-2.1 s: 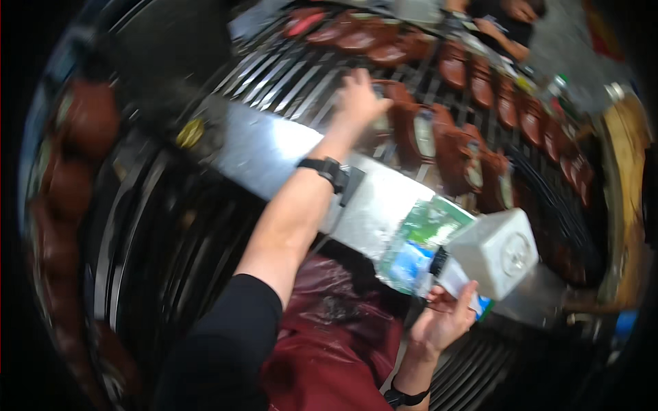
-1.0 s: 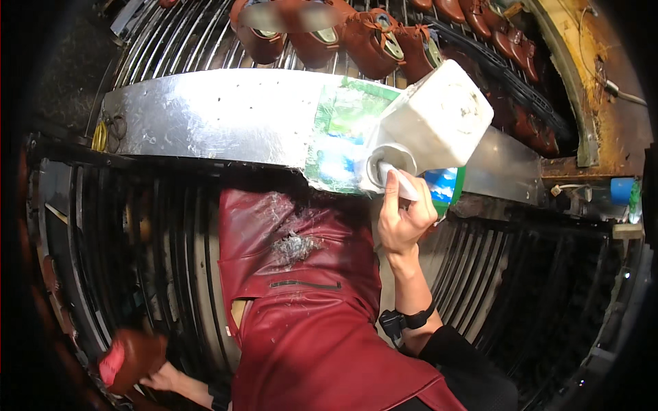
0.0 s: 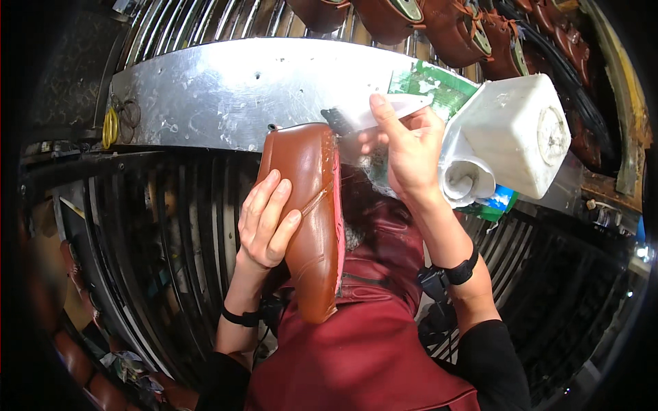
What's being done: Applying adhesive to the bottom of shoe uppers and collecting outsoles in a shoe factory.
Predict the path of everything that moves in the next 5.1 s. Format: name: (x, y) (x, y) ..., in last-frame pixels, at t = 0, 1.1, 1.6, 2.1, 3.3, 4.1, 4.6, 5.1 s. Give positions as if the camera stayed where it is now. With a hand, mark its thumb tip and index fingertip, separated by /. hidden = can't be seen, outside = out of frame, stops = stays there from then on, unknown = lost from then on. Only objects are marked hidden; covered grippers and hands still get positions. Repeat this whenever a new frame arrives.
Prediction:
white-handled glue brush: (375, 111) (428, 333) (463, 170) (474, 196) (403, 309) (431, 180) (471, 196) (481, 183)
brown leather shoe upper: (306, 216) (333, 261) (318, 104) (340, 196) (331, 258) (336, 239) outside (319, 27)
left hand: (296, 213)/(294, 209) (292, 185)/(305, 154) (300, 146)/(290, 62) (274, 227)/(266, 171) (276, 195)/(289, 166) (280, 182)/(298, 164) outside (142, 263)/(142, 264)
right hand: (378, 102)/(372, 105) (425, 359)/(423, 324) (457, 189)/(460, 159) (476, 191)/(471, 187) (406, 315)/(408, 300) (462, 169)/(449, 159) (501, 198)/(485, 202) (512, 186)/(491, 169)

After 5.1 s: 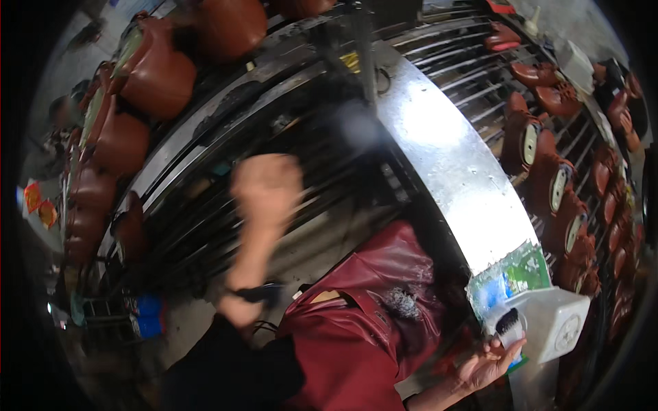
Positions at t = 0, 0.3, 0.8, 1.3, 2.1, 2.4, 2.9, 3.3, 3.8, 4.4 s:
white-handled glue brush: (510, 331) (485, 334) (500, 338) (487, 315) (443, 334) (437, 360) (482, 358) (523, 292) (500, 336) (479, 341)
brown leather shoe upper: (131, 228) (182, 245) (373, 273) (448, 265) (443, 271) (447, 286) (476, 279) (516, 216) (458, 261) (448, 300)
left hand: (290, 162)/(287, 162) (276, 155)/(272, 145) (383, 222)/(387, 192) (413, 259)/(423, 256) (425, 257)/(441, 251) (434, 262)/(458, 247) (462, 252)/(497, 228) (467, 240)/(507, 193) (413, 261)/(431, 229) (427, 275)/(442, 268)
right hand: (525, 343)/(521, 327) (499, 338)/(497, 330) (504, 331)/(508, 333) (502, 320)/(495, 313) (441, 331)/(443, 326) (426, 366)/(436, 352) (468, 368)/(486, 357) (515, 295)/(526, 286) (507, 333)/(503, 331) (489, 351)/(482, 344)

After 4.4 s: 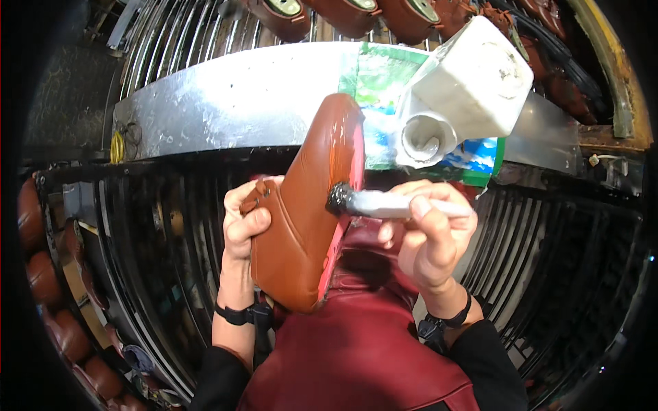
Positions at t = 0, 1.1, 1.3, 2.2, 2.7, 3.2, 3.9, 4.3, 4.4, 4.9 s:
white-handled glue brush: (396, 204) (406, 225) (392, 110) (419, 137) (461, 164) (456, 167) (365, 163) (338, 87) (345, 100) (349, 290)
brown leather shoe upper: (306, 211) (288, 161) (289, 160) (219, 24) (265, 10) stops
brown leather shoe upper: hidden hidden hidden hidden hidden (54, 172) (295, 200) (295, 204) (296, 203) (291, 196)
left hand: (264, 216)/(288, 183) (248, 154)/(280, 136) (245, 152)/(277, 126) (236, 5)/(208, 6) unknown
right hand: (420, 202)/(406, 200) (414, 256)/(397, 196) (402, 106)/(390, 96) (456, 136)/(443, 139) (489, 158)/(473, 160) (452, 160)/(457, 153) (378, 149)/(370, 149) (337, 79)/(339, 83) (341, 91)/(343, 94) (343, 297)/(343, 284)

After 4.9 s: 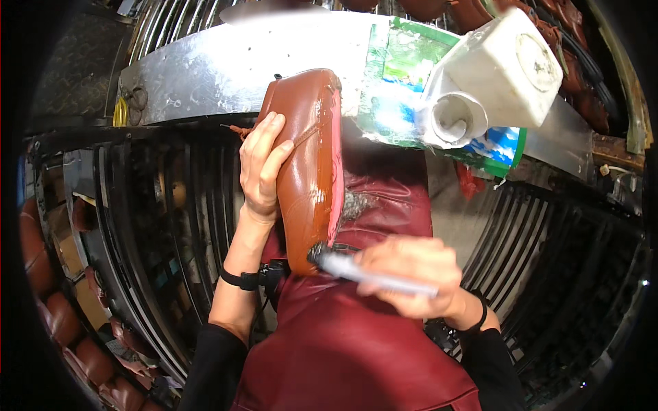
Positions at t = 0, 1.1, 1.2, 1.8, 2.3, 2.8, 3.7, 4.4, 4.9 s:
white-handled glue brush: (370, 272) (478, 199) (485, 181) (482, 147) (463, 127) (396, 256) (457, 248) (465, 125) (471, 128)
brown leather shoe upper: (305, 167) (330, 121) (331, 112) (290, 91) (337, 173) (321, 163) (315, 129) outside outside
left hand: (294, 152)/(289, 140) (309, 101)/(290, 43) (305, 99)/(292, 39) (258, 143)/(244, 82) (298, 199)/(301, 145) (283, 156)/(307, 127) (288, 124)/(307, 101) outside outside
right hand: (363, 279)/(365, 265) (461, 273)/(484, 196) (471, 245)/(486, 169) (483, 142)/(482, 138) (497, 125)/(481, 127) (402, 258)/(399, 247) (441, 269)/(440, 227) (496, 126)/(476, 131) (499, 124)/(483, 118)

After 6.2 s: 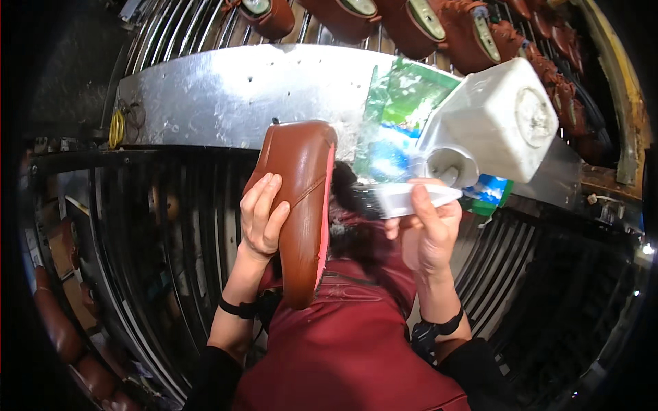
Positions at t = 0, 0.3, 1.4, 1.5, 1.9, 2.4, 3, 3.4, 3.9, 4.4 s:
white-handled glue brush: (406, 199) (373, 150) (395, 304) (402, 317) (449, 216) (472, 202) (447, 190) (377, 289) (381, 314) (460, 319)
brown leather shoe upper: (298, 206) (295, 205) (316, 220) (318, 216) (323, 125) (288, 129) (340, 227) (318, 226) (302, 208) (319, 191)
left hand: (287, 206)/(285, 200) (288, 210)/(287, 203) (298, 190)/(298, 157) (299, 183)/(300, 144) (297, 149)/(304, 73) (248, 183)/(233, 126) (286, 250)/(295, 202) (279, 210)/(301, 181) (268, 176)/(284, 154) (268, 158)/(305, 142)
right hand: (424, 187)/(412, 184) (372, 143)/(369, 141) (402, 312)/(397, 293) (397, 336)/(401, 308) (436, 244)/(448, 201) (472, 196)/(472, 189) (477, 187)/(459, 188) (378, 291)/(379, 284) (372, 320)/(381, 308) (444, 348)/(457, 290)

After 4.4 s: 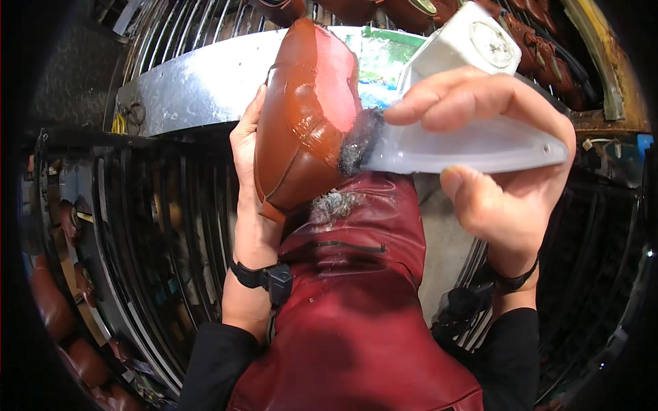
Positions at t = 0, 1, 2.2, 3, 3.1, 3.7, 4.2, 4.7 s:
white-handled glue brush: (452, 146) (415, 89) (410, 119) (437, 118) (436, 120) (371, 129) (347, 69) (352, 230)
brown leather shoe upper: (306, 118) (323, 122) outside outside outside hidden hidden hidden
brown leather shoe upper: hidden hidden hidden (43, 277) (52, 271) (292, 161) (288, 163) (289, 167)
left hand: (260, 95)/(291, 80) (289, 125)/(303, 94) (94, 25)/(87, 22) (134, 186)/(124, 157) (143, 181)/(134, 152) (280, 164)/(275, 155) (277, 163)/(270, 154) (276, 153)/(270, 142)
right hand: (449, 185)/(438, 121) (449, 68)/(431, 71) (421, 119)/(408, 108) (437, 115)/(445, 110) (434, 114)/(442, 110) (385, 116)/(379, 116) (345, 62)/(346, 66) (355, 242)/(347, 222)

